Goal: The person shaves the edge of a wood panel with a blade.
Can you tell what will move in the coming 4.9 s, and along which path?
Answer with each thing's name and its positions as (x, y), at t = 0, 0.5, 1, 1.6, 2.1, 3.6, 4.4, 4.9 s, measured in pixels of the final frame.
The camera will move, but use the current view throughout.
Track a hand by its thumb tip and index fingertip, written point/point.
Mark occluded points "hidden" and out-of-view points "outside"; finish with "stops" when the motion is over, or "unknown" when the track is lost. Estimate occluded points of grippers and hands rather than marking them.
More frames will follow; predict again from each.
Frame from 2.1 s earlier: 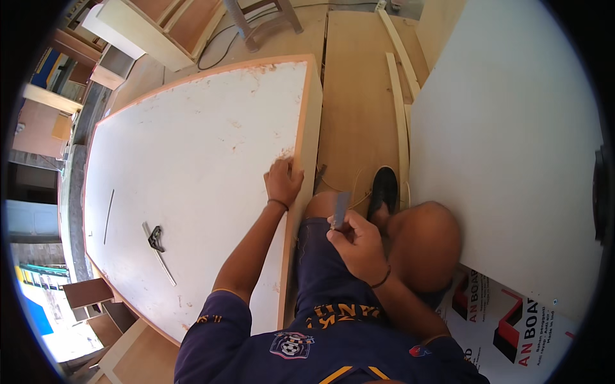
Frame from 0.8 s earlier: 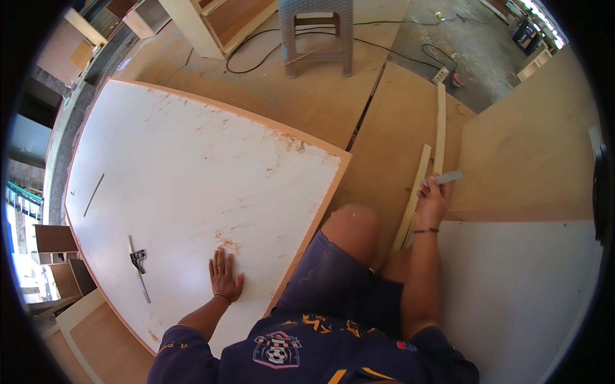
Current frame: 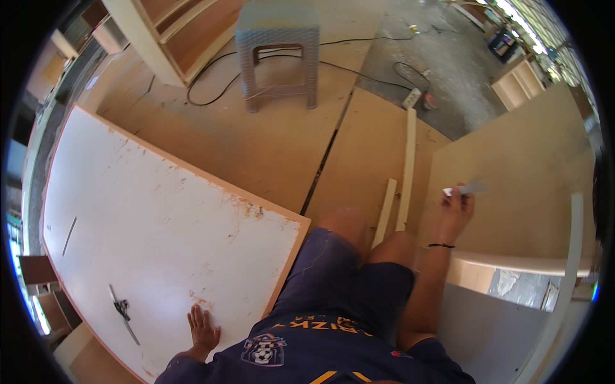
flat gray metal blade: (464, 190) (484, 159) (471, 126) (397, 50) (263, 7) (248, 8) (251, 1) (240, 197)
left hand: (217, 329)/(204, 311) (239, 290)/(217, 274) (246, 195)/(224, 198) (236, 206)/(219, 208) (235, 197)/(223, 200) (295, 221)/(282, 235) (282, 274)/(277, 277) (267, 268)/(262, 299)
right hand: (453, 186)/(456, 182) (474, 154)/(474, 151) (464, 127)/(462, 120) (390, 58)/(388, 54) (261, 11)/(258, 11) (249, 16)/(246, 17) (251, 13)/(250, 13) (254, 186)/(244, 193)

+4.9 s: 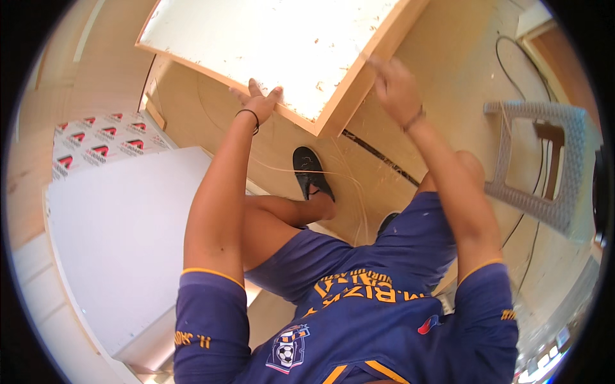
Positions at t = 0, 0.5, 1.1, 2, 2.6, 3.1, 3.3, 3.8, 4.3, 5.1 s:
flat gray metal blade: (366, 58) (295, 173) (297, 171) (370, 30) (371, 29) (342, 62) (318, 93) (312, 116) (307, 119) (337, 90)
right hand: (380, 78)/(371, 62) (314, 167)/(304, 158) (309, 175)/(290, 167) (376, 58)/(370, 39) (376, 55)/(372, 38) (348, 91)/(338, 72) (334, 112)/(323, 95) (328, 134)/(316, 119) (325, 134)/(317, 118) (341, 112)/(331, 94)

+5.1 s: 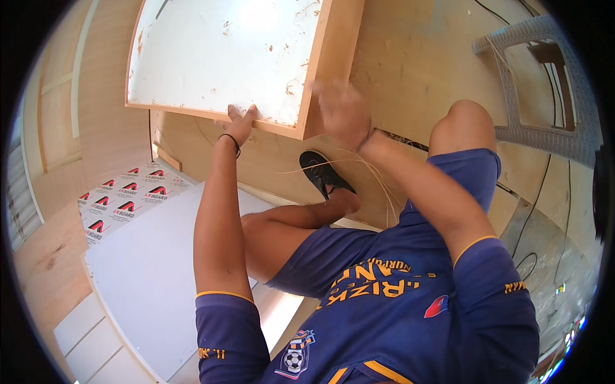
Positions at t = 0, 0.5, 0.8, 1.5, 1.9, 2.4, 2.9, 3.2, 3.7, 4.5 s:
flat gray metal blade: (311, 85) (311, 98) (292, 187) (303, 103) (315, 112) (364, 84) outside (303, 79) outside (307, 131)
right hand: (325, 105)/(307, 92) (318, 123)/(303, 108) (310, 169)/(293, 166) (318, 123)/(302, 112) (334, 130)/(317, 114) (360, 99)/(359, 81) outside (321, 81)/(300, 76) outside (324, 96)/(309, 87)

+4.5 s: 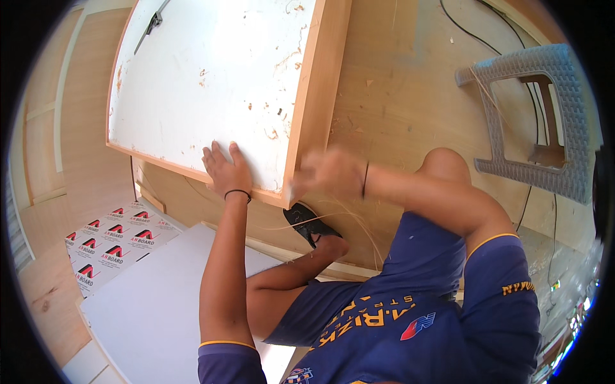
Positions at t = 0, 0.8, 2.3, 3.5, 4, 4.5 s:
flat gray metal blade: (293, 193) (316, 52) hidden hidden hidden outside
right hand: (309, 154)/(293, 146) (330, 80)/(308, 65) unknown

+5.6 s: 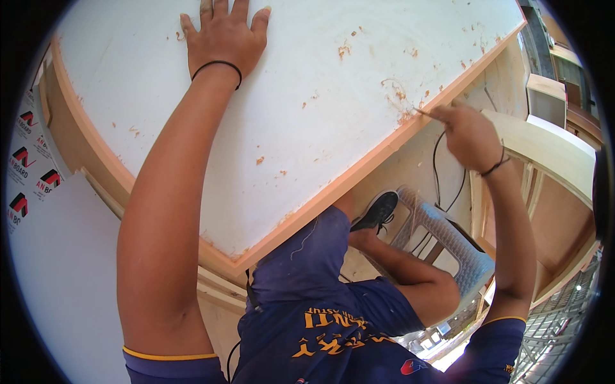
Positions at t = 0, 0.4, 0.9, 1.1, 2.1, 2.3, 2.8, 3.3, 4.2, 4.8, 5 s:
flat gray metal blade: (423, 112) (369, 166) (271, 244) (350, 163) (317, 199) (273, 255) (412, 168) (385, 177) (312, 201) (407, 109) (281, 263)
right hand: (449, 131)/(430, 119) (407, 182)/(387, 161) (318, 246)/(291, 232) (367, 198)/(350, 179) (346, 220)/(328, 203) (317, 255)/(295, 248) (391, 178)/(393, 166) (427, 112)/(429, 99) (313, 211)/(316, 201) (394, 122)/(405, 105) (300, 232)/(301, 231)

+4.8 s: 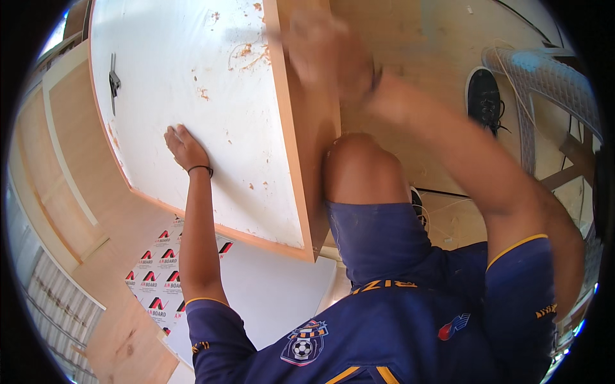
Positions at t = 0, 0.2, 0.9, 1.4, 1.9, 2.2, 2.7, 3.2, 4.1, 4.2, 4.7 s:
flat gray metal blade: (276, 36) (290, 250) (277, 238) (283, 252) (268, 157) (269, 47) (281, 217) (265, 142) (263, 66) (260, 26) (280, 113)
left hand: (178, 126)/(170, 127) (179, 126)/(170, 126) (177, 125)/(169, 125) (179, 123)/(171, 123) (179, 123)/(171, 124) (178, 124)/(169, 125) (179, 127)/(170, 126) (178, 129)/(170, 129) (187, 117)/(177, 117) stops
right hand: (291, 54)/(265, 43) (309, 216)/(309, 215) (307, 208)/(289, 205) (306, 220)/(289, 218) (302, 158)/(289, 152) (296, 67)/(292, 67) (305, 169)/(287, 166) (298, 122)/(275, 119) (297, 87)/(281, 77) (306, 45)/(279, 35) (307, 133)/(282, 122)

